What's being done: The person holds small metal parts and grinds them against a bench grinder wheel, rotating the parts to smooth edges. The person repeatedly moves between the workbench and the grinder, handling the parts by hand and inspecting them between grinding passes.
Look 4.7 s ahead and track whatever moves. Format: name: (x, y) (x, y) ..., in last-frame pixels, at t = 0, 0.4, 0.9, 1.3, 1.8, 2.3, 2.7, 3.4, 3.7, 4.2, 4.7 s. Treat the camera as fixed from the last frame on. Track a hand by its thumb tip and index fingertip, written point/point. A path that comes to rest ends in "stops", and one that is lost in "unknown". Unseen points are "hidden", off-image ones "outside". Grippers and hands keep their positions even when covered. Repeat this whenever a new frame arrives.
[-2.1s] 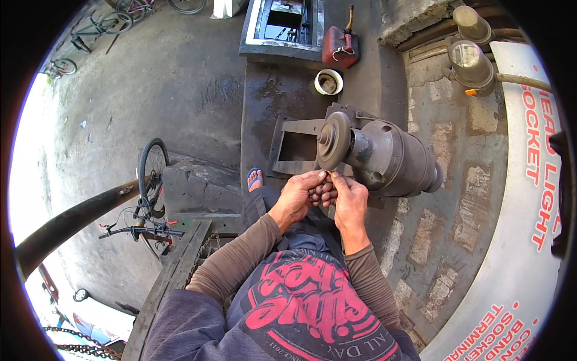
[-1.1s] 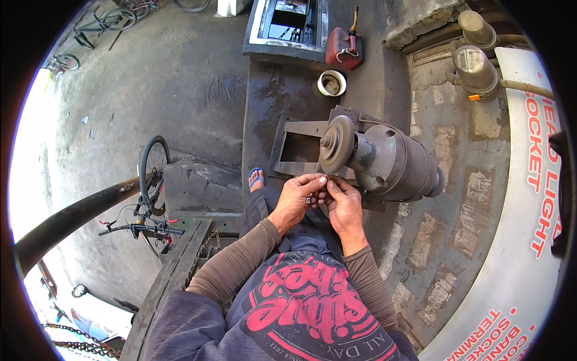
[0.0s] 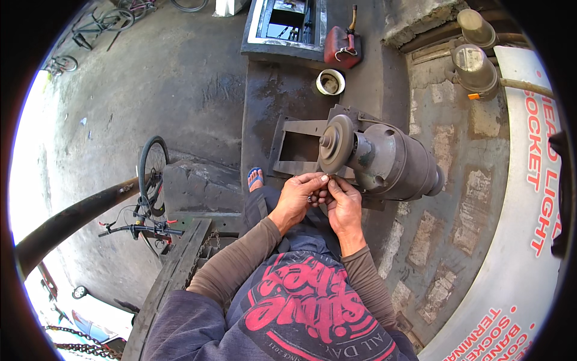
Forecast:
small metal bolt: (329, 177) (329, 177) (330, 177) (329, 177) (329, 180) (329, 177) (327, 178) (339, 190) (340, 201) (334, 204) (327, 195)
small metal bolt: (310, 199) (310, 199) (311, 199) hidden hidden hidden hidden hidden hidden hidden (306, 214)
left hand: (323, 176)/(328, 179) (322, 177)/(328, 178) (323, 176)/(329, 180) (322, 176)/(328, 179) (324, 178)/(330, 181) (321, 177)/(327, 178) (321, 179)/(326, 180) (333, 190)/(336, 188) (324, 195)/(329, 196) (325, 202)/(329, 198) (314, 192)/(324, 190)

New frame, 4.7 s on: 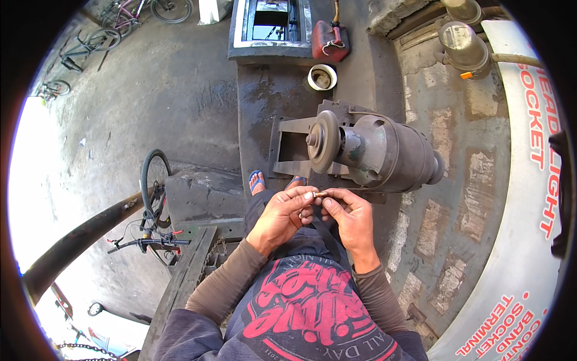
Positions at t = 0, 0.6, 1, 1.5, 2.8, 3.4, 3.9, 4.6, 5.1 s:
small metal bolt: (320, 194) (312, 175) stops
small metal bolt: (300, 216) (301, 203) (301, 196) (298, 197) hidden hidden hidden hidden hidden
left hand: (307, 193)/(317, 189) (299, 174)/(309, 173) (305, 173)/(313, 171) (303, 173)/(310, 171) (305, 177)/(304, 173) (311, 177)/(309, 172) (308, 183)/(303, 177) (310, 177)/(308, 174) (307, 179)/(306, 174)
right hand: (325, 199)/(323, 193) (318, 178)/(311, 175) (322, 177)/(316, 173) (319, 177)/(313, 174) (317, 176)/(311, 174) (323, 173)/(317, 170) (319, 178)/(314, 175) stops

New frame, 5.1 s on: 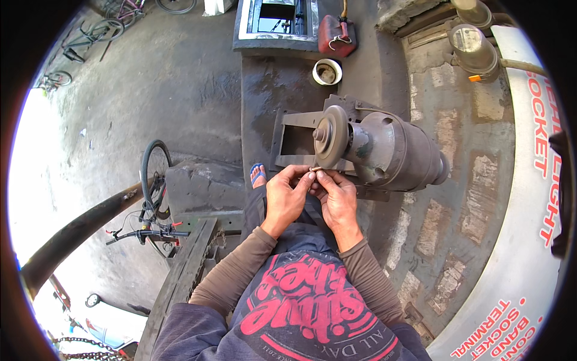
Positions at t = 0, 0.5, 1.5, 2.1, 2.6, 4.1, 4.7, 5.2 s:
small metal bolt: (316, 169) (316, 170) (321, 170) (319, 169) (320, 172) (317, 177) (318, 170) (334, 184)
left hand: (312, 174)/(311, 169) (313, 175)/(311, 167) (317, 171)/(318, 171) (318, 173)/(317, 170) (315, 176)/(315, 176) (311, 180)/(318, 179) (317, 177)/(313, 171) (309, 181)/(317, 179)
right hand: (322, 172)/(316, 170) (325, 172)/(319, 169) (327, 170)/(321, 167) (326, 171)/(321, 168) (325, 176)/(319, 172) (321, 180)/(319, 177) (328, 173)/(323, 169) (339, 183)/(333, 181)

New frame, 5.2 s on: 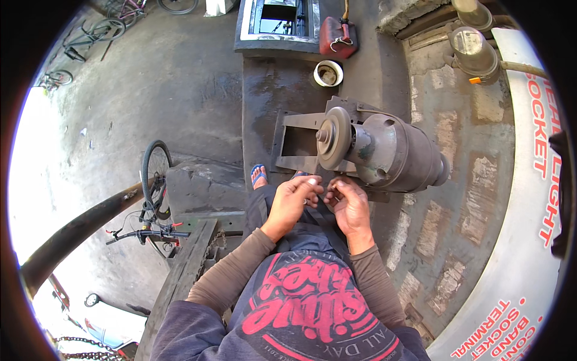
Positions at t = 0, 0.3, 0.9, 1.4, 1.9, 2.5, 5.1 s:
small metal bolt: (306, 201) (305, 204) (315, 207) (321, 180) (325, 172) (332, 169) hidden
left hand: (311, 182)/(319, 180) (295, 175)/(315, 176) (305, 184)/(318, 181) (318, 179)/(322, 180) (322, 171)/(326, 173) (328, 166)/(334, 173) (326, 162)/(328, 165)
right hand: (341, 184)/(334, 182) (326, 205)/(323, 201) (319, 208)/(319, 205) (325, 182)/(325, 181) (331, 174)/(329, 172) (336, 165)/(333, 161) unknown

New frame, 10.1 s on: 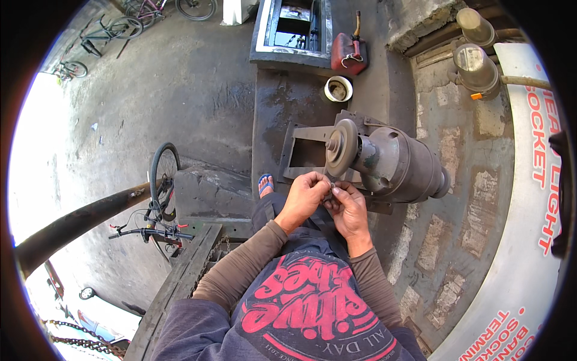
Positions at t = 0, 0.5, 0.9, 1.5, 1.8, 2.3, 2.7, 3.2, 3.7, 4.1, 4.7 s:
left hand: (330, 180)/(331, 186) (327, 176)/(330, 181) (329, 181)/(330, 184) (329, 177)/(332, 181) (328, 177)/(330, 182) (326, 176)/(332, 182) (324, 177)/(326, 182) (318, 182)/(322, 187) (355, 209)/(354, 217) (358, 175)/(360, 184) (357, 305)/(353, 299)
right hand: (336, 188)/(335, 185) (337, 179)/(336, 178) (337, 185)/(336, 183) (338, 180)/(338, 177) (337, 182)/(336, 180) (339, 178)/(338, 175) (334, 183)/(333, 180) (341, 178)/(341, 175) (378, 221)/(375, 214) (404, 288)/(400, 283) (358, 344)/(357, 339)

